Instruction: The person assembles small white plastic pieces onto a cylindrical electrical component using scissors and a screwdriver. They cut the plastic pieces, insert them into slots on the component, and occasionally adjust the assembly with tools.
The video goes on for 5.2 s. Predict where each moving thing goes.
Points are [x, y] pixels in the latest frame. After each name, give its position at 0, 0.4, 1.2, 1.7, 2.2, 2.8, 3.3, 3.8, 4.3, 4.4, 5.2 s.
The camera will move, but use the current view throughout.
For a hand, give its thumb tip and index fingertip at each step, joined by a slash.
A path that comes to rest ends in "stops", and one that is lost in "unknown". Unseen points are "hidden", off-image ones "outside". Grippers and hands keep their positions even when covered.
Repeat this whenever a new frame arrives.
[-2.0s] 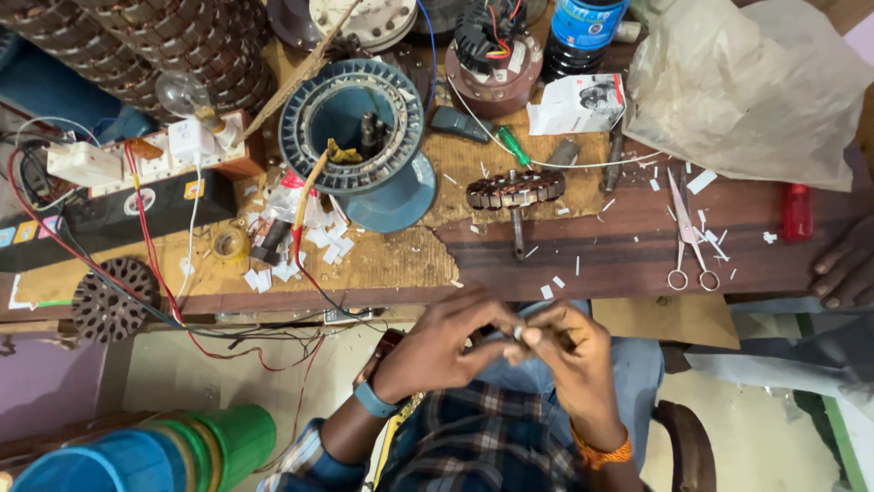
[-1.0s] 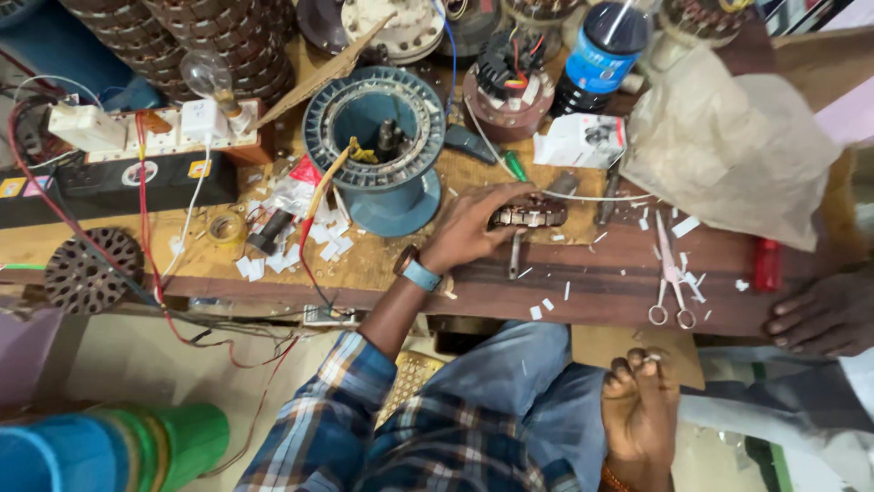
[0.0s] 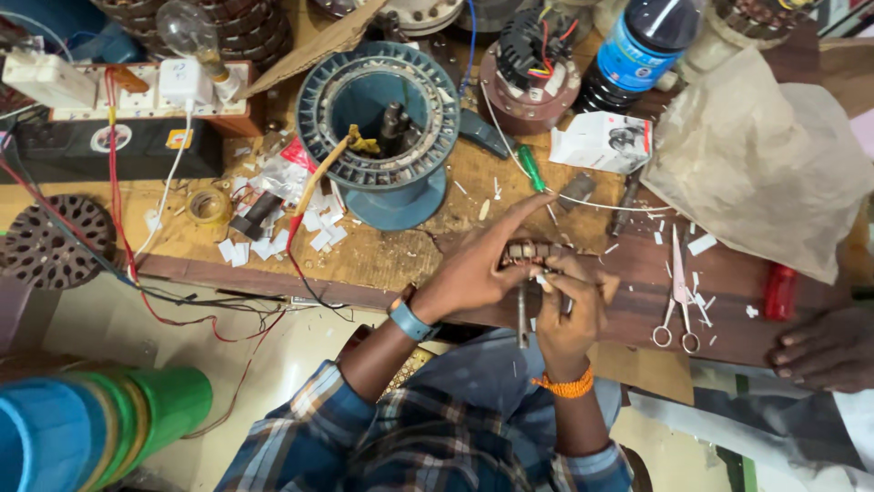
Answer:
copper-wound fan stator with steel shaft: [526, 256] [532, 254] [554, 253] [558, 259] [541, 261] [559, 257] [557, 262] [541, 272] [523, 282] stops
small white plastic insulation piece: [541, 279] [548, 275] [577, 266] [585, 274] [559, 275] [574, 265] [561, 274] [549, 284] [536, 288] stops
left hand: [530, 271]/[546, 191] [541, 267]/[561, 237] [566, 269]/[581, 235] [568, 280]/[592, 243] [552, 279]/[570, 245] [562, 268]/[584, 246] [566, 273]/[585, 252] [536, 290]/[567, 257] [529, 295]/[533, 260] [526, 296]/[529, 263] [520, 291]/[537, 269]
right hand: [547, 273]/[556, 276] [560, 277]/[567, 278] [594, 271]/[592, 255] [598, 280]/[594, 262] [576, 284]/[574, 271] [595, 281]/[588, 267] [592, 287]/[583, 266] [555, 290]/[580, 253] [542, 300]/[559, 266] [540, 300]/[555, 270] [532, 299]/[554, 261]

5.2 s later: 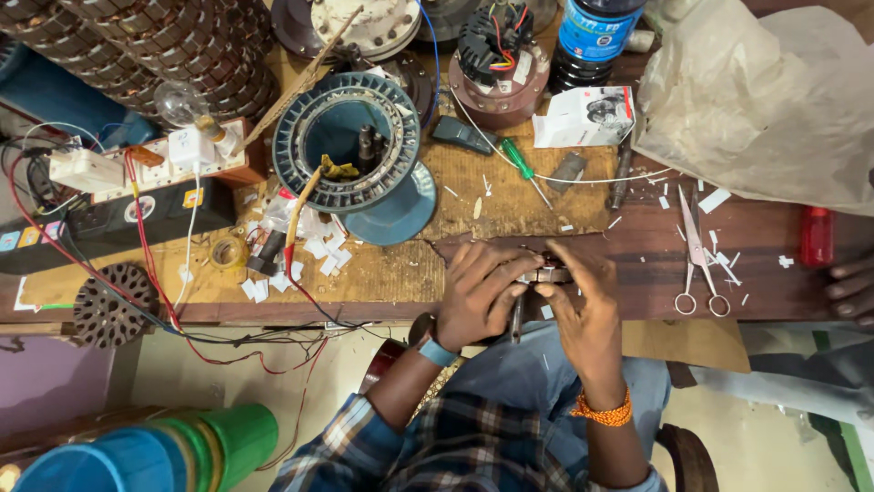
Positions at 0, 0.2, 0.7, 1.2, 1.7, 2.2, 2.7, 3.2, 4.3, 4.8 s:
copper-wound fan stator with steel shaft: [535, 273] [535, 272] [523, 238] [524, 209] [516, 204] stops
left hand: [522, 281]/[534, 256] [529, 279]/[542, 257] [505, 258]/[515, 222] [510, 227]/[529, 188] [455, 250]/[486, 200] [448, 312]/[515, 323] [508, 361]/[553, 399] [528, 377]/[559, 412] [434, 319]/[490, 321] [568, 371]/[575, 341]
right hand: [539, 287]/[554, 246] [546, 280]/[559, 244] [644, 268]/[641, 244] [636, 201]/[634, 190] [606, 179]/[593, 161] [613, 226]/[601, 201] [538, 253]/[562, 206] [532, 258]/[561, 217] [583, 159]/[584, 143] [587, 360]/[609, 316]

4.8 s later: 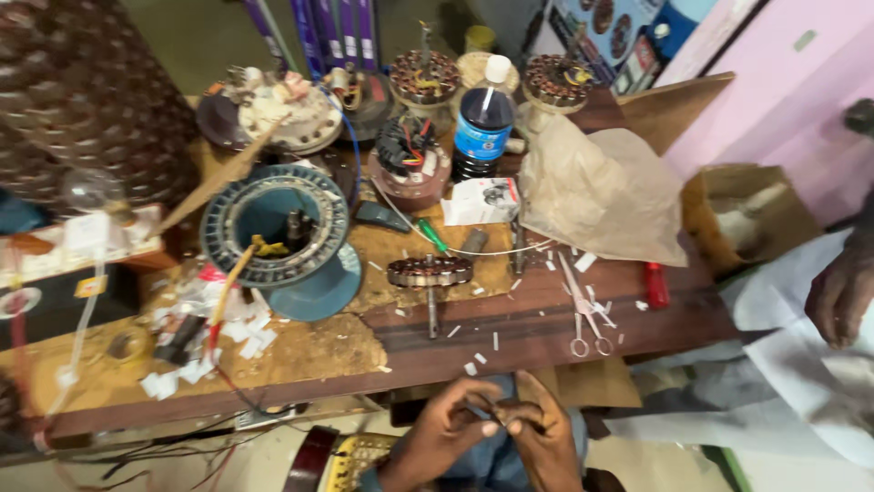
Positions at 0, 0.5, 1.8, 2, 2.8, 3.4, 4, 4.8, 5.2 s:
steel scissors: [580, 305] [580, 305] [495, 430] [487, 428] [528, 421] [478, 440] [481, 444] [574, 404] [555, 383]
left hand: [492, 429]/[494, 398] [457, 441]/[451, 435] [461, 378]/[462, 377] [455, 371]/[456, 373] [468, 392]/[476, 377] [469, 387]/[470, 389] [473, 390]/[473, 393] [457, 370]/[463, 370] [466, 389]/[474, 377]
right hand: [508, 420]/[522, 375] [496, 437]/[492, 411] outside/[462, 474] outside/[449, 473] [483, 491]/[485, 451] outside/[449, 475] outside/[449, 487] [547, 451]/[544, 425] [533, 443]/[528, 419]

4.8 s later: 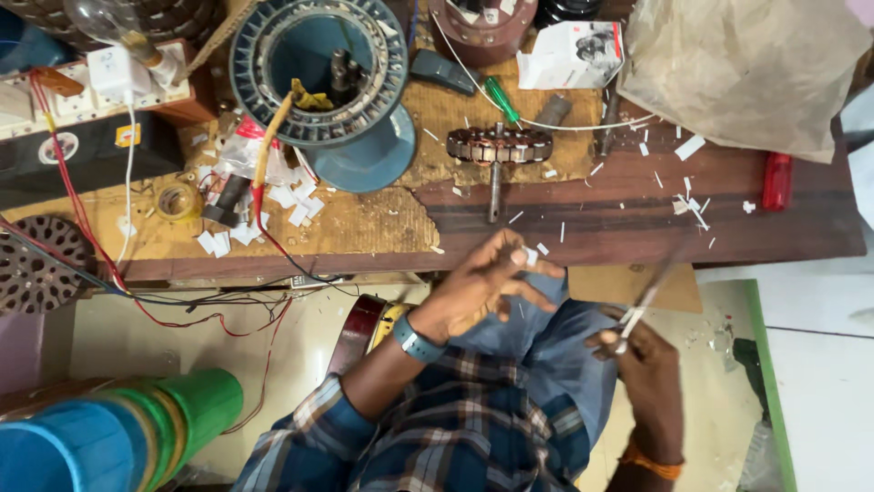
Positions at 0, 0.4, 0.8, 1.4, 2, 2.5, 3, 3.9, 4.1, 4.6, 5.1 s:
steel scissors: [645, 299] [629, 276] [534, 326] [539, 320] [543, 319] [651, 200] [641, 202] stops
small white plastic insulation piece: [530, 256] [535, 276] [532, 269] [535, 273] [536, 262] [529, 302] [539, 301] [532, 306] [531, 304] [541, 315] [546, 305]
left hand: [520, 252]/[525, 253] [526, 272]/[535, 261] [529, 267]/[529, 266] [531, 270]/[532, 269] [527, 256]/[534, 255] [525, 291]/[532, 286] [534, 288]/[530, 266] [528, 307]/[528, 307] [526, 307]/[527, 306] [534, 312]/[536, 311] [538, 303]/[536, 303]
right hand: [598, 338]/[598, 314] [585, 330]/[582, 307] [507, 395]/[497, 356] [511, 386]/[501, 353] [527, 385]/[520, 356] [644, 247]/[657, 234] [548, 303]/[548, 292] [539, 314]/[545, 301] [539, 311]/[545, 299] [550, 319]/[556, 312] [559, 309]/[563, 295]

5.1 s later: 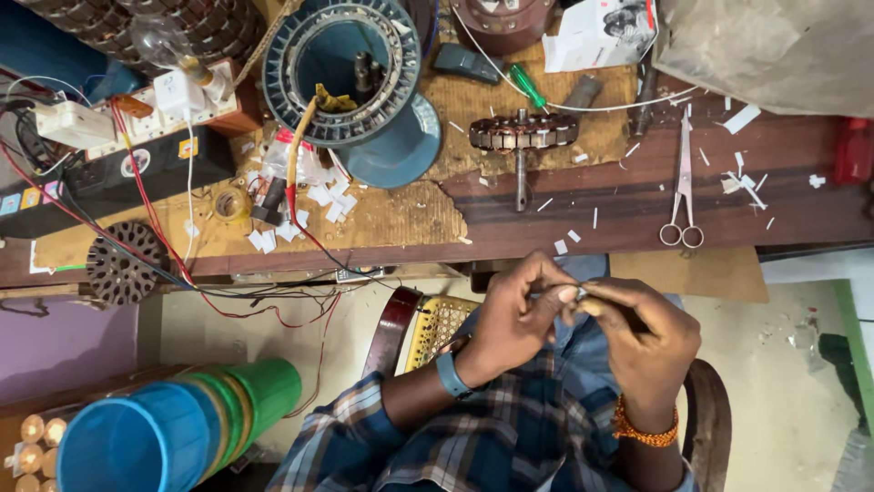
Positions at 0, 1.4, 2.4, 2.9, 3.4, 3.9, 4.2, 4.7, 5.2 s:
small white plastic insulation piece: [579, 294] [539, 271] [550, 302] [534, 305] [539, 292] [544, 288] [540, 292] [579, 267] [617, 243]
left hand: [570, 292]/[569, 292] [522, 281]/[530, 263] [541, 302]/[545, 297] [525, 309]/[525, 300] [530, 304]/[524, 291] [534, 299]/[534, 283] [532, 302]/[540, 284] [508, 298]/[552, 276] [533, 159]/[548, 87]
right hand: [594, 297]/[598, 283] [549, 273]/[558, 264] [555, 312]/[564, 305] [541, 309]/[548, 302] [550, 297]/[552, 280] [549, 287]/[554, 277] [550, 293]/[557, 288] [552, 296]/[550, 288] [624, 249]/[627, 236]

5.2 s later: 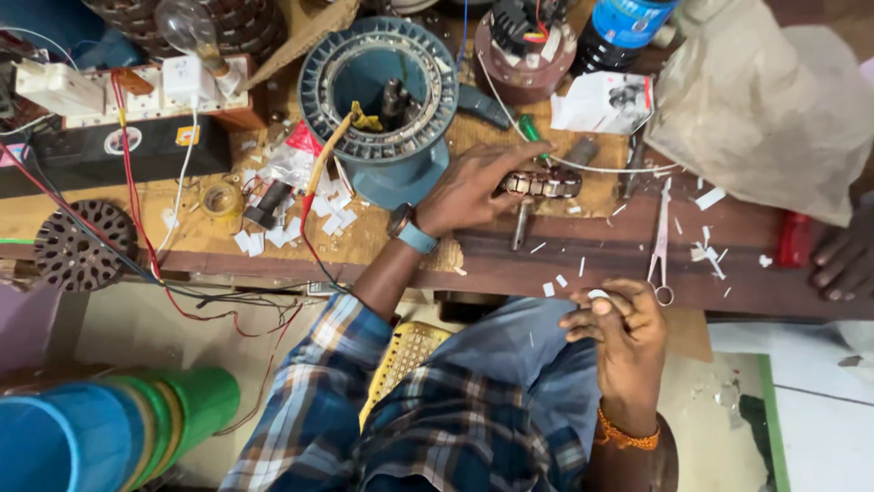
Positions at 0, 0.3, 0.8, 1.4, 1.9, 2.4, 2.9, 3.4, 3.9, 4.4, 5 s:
copper-wound fan stator with steel shaft: [535, 184] [543, 198] [536, 208] [541, 215] [547, 217] [534, 222] [548, 227] [554, 222] [543, 237] [524, 254] [534, 262]
small white plastic insulation piece: [597, 294] [587, 237] [546, 231] [580, 215] [568, 217] [560, 228] [566, 231] [567, 226] [561, 242] [535, 264] [543, 273]
left hand: [531, 205]/[558, 145] [541, 212]/[557, 117] [543, 222]/[556, 143] [552, 217]/[561, 183] [557, 221]/[568, 187] [550, 230]/[559, 167] [555, 238]/[564, 208] [558, 235]/[573, 198] [549, 253]/[567, 218] [534, 274]/[529, 222] [543, 281]/[530, 236]
right hand: [602, 300]/[606, 288] [594, 238]/[603, 237] [554, 227]/[564, 231] [578, 215]/[587, 211] [588, 224]/[582, 211] [574, 237]/[573, 222] [582, 242]/[584, 226] [586, 246]/[573, 225] [568, 248]/[581, 223] [545, 271]/[553, 232] [551, 279]/[559, 240]

